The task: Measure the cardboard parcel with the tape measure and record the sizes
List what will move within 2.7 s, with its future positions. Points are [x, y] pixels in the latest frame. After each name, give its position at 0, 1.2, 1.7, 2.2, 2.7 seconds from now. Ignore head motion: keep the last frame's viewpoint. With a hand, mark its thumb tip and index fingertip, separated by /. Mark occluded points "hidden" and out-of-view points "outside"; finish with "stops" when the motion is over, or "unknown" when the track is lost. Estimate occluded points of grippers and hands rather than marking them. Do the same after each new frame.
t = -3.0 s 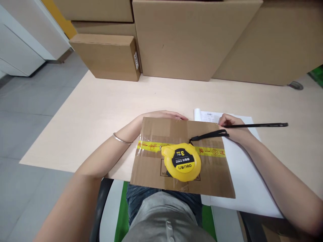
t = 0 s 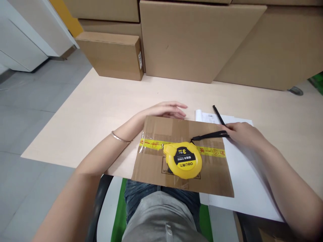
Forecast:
yellow tape measure: [184, 160] [177, 135] [149, 123] [217, 128] [253, 138]
left hand: [181, 110]/[187, 108] [146, 154]/[138, 121] [145, 153]/[140, 123] [145, 154]/[146, 127] [142, 152]/[145, 127]

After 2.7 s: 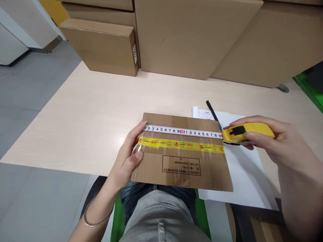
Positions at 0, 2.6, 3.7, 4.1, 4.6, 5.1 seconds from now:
cardboard parcel with yellow tape: [182, 151] [197, 123] [199, 123] [201, 123] [214, 126] [185, 119]
yellow tape measure: [248, 133] [265, 81] [277, 110] [280, 119] [240, 103] [303, 68]
left hand: [142, 151]/[144, 125] [151, 149]/[147, 118] [158, 146]/[156, 105] [157, 150]/[155, 106] [154, 157]/[144, 92] [160, 161]/[151, 109]
right hand: [237, 132]/[231, 129] [265, 62]/[260, 69] unknown

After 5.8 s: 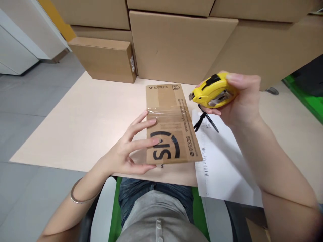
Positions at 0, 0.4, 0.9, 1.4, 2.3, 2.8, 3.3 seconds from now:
cardboard parcel with yellow tape: [171, 124] [177, 141] [178, 142] [177, 142] hidden hidden [163, 148]
yellow tape measure: [214, 91] [171, 91] [195, 93] [217, 98] [204, 106] [164, 144] [162, 144]
left hand: [156, 167]/[162, 143] [144, 150]/[140, 105] [158, 126]/[155, 93] [158, 123]/[164, 101] unknown
right hand: [219, 77]/[213, 90] [151, 85]/[175, 86] [177, 89]/[193, 91] [211, 89]/[217, 95] [189, 133]/[179, 95] [174, 151]/[164, 125] [208, 125]/[211, 131]

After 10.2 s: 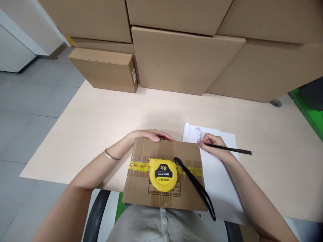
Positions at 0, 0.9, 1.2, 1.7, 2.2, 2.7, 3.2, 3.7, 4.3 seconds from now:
black pen: [227, 149] [226, 147] [226, 146] [226, 146] [227, 147] [227, 146] [226, 146] [207, 135] [205, 137]
left hand: [158, 141]/[173, 141] [160, 142]/[174, 142] [160, 142]/[174, 143] [160, 142]/[174, 142] [161, 142]/[175, 142] [161, 143]/[175, 142] [160, 142]/[174, 142] [161, 140]/[173, 140] [134, 180]/[131, 139]
right hand: [196, 142]/[205, 145] [197, 142]/[205, 145] [196, 142]/[205, 145] [197, 142]/[205, 146] [197, 143]/[205, 146] [197, 143]/[206, 146] [197, 142]/[206, 145] [200, 139]/[211, 151] [155, 189]/[145, 171]

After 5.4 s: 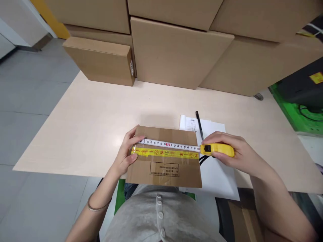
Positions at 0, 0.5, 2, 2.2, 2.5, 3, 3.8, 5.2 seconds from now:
cardboard parcel with yellow tape: [165, 156] [165, 156] hidden [166, 157] [178, 143] [179, 138] [179, 139] [164, 139]
yellow tape measure: [218, 150] [215, 144] [223, 132] [215, 143] [251, 140] [214, 117] [216, 132] [206, 113]
right hand: [208, 150]/[203, 146] [206, 145]/[202, 142] [214, 133]/[204, 126] [215, 135]/[207, 146] [257, 134]/[234, 134] [206, 116]/[203, 102] [206, 138]/[202, 129] [189, 121]/[193, 107]

